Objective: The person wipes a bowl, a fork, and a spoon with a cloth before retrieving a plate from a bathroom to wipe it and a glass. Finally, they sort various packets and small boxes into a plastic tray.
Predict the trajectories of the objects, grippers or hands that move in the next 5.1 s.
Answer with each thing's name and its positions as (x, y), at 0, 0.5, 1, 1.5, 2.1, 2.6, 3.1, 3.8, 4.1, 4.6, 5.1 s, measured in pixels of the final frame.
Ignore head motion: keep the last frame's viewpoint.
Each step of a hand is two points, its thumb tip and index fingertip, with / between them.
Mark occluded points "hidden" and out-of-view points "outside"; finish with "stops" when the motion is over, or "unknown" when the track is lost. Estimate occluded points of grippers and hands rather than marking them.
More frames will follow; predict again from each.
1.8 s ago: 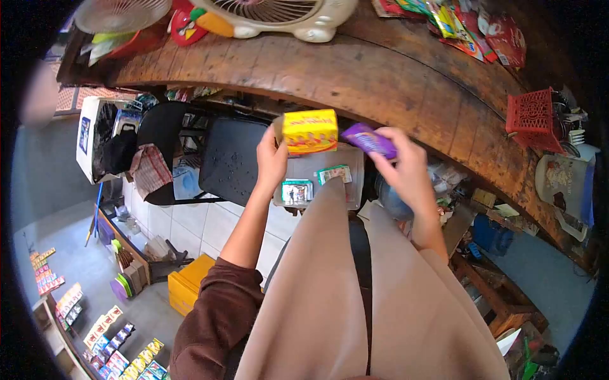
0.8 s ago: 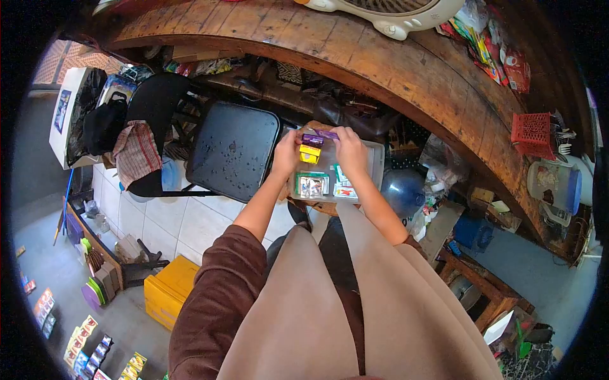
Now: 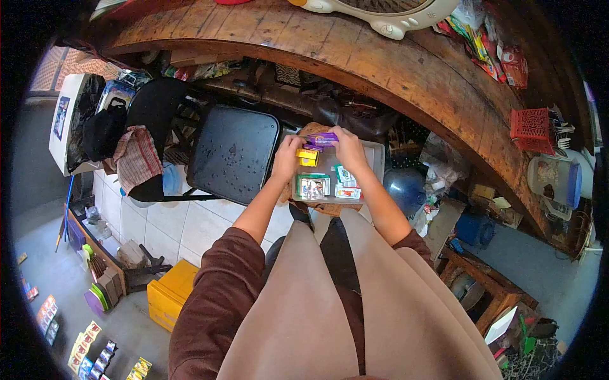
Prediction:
red tea box: (515, 66) (515, 66) (515, 66) (515, 66) (514, 59) (530, 68) (505, 50) (501, 37) (499, 34) (501, 45) (501, 45)
yellow sachet: hidden hidden hidden hidden (515, 80) (515, 80) (516, 88) (500, 92) (500, 92) (498, 101) (445, 143)
yellow sachet: hidden hidden hidden hidden hidden hidden hidden (511, 67) (510, 66) (531, 94) (342, 112)
left hand: (298, 153)/(301, 143) (299, 153)/(302, 148) (297, 152)/(301, 146) (348, 125)/(357, 116) (496, 53)/(501, 50) (530, 93)/(532, 92) (510, 79)/(506, 69) (508, 63)/(508, 60) (506, 65)/(503, 58) (525, 89)/(525, 85) (341, 114)/(336, 98)
right hand: (333, 141)/(332, 133) (315, 149)/(313, 145) (323, 157)/(323, 154) (431, 160)/(427, 142) (507, 82)/(513, 78) (506, 76)/(514, 78) (506, 81)/(513, 80) (496, 96)/(503, 94) (497, 96)/(504, 94) (495, 113)/(496, 111) (457, 149)/(462, 141)

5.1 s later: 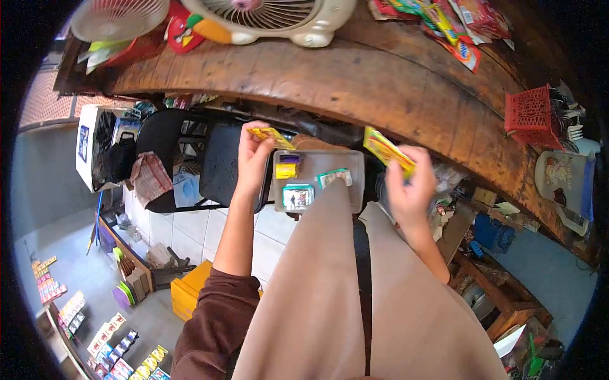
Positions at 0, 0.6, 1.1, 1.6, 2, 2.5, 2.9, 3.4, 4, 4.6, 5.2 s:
yellow sachet: (388, 152) (291, 183) (288, 173) hidden hidden hidden hidden hidden hidden hidden hidden
yellow sachet: (272, 138) (275, 164) (279, 167) hidden hidden hidden hidden hidden hidden hidden hidden
orange-red sachet: (466, 54) (466, 54) (466, 54) (466, 54) (466, 54) (466, 54) (466, 54) (465, 56) (469, 66) (276, 166) (324, 149)
small white packet: (509, 44) (509, 44) (509, 44) (509, 44) (509, 44) (509, 44) (509, 44) hidden hidden (337, 174) hidden
left hand: (272, 139)/(267, 125) (268, 166)/(267, 163) (271, 169)/(270, 165) (277, 170)/(278, 165) (275, 180)/(278, 164) (286, 181)/(287, 155) (343, 182)/(348, 166) (467, 63)/(467, 58) (466, 60)/(469, 57) (265, 153)/(266, 156) (313, 149)/(314, 143)
right hand: (393, 160)/(400, 150) (303, 187)/(299, 184) (297, 176)/(295, 173) (292, 174)/(293, 169) (293, 179)/(309, 165) (292, 177)/(302, 151) (431, 134)/(427, 114) (503, 37)/(508, 34) (498, 51)/(498, 56) (342, 179)/(343, 170) (329, 192)/(324, 186)

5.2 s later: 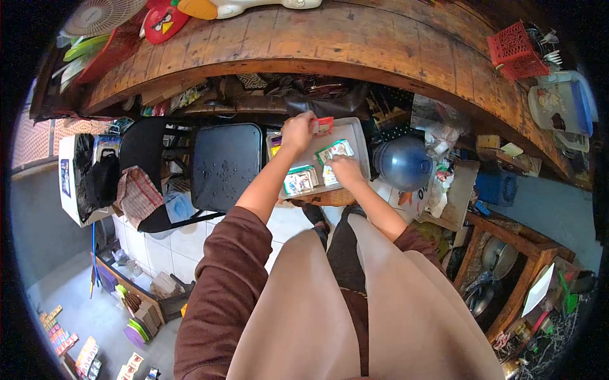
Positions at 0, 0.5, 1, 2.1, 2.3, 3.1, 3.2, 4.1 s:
green and white medicine packet: (335, 152) (333, 153) (333, 156) (325, 163) (328, 163) (334, 169) (333, 169) (339, 165)
left hand: (311, 125)/(311, 118) (304, 125)/(303, 115) (326, 151)/(330, 142) (301, 181)/(301, 165) (303, 180)/(302, 164) (306, 174)/(303, 162) (304, 173)/(301, 163) (294, 183)/(294, 172)
right hand: (334, 169)/(328, 164) (336, 162)/(331, 157) (339, 148)/(336, 142) (326, 154)/(322, 146) (337, 155)/(334, 148) (347, 168)/(347, 168) (345, 167)/(345, 162) (313, 176)/(310, 166)

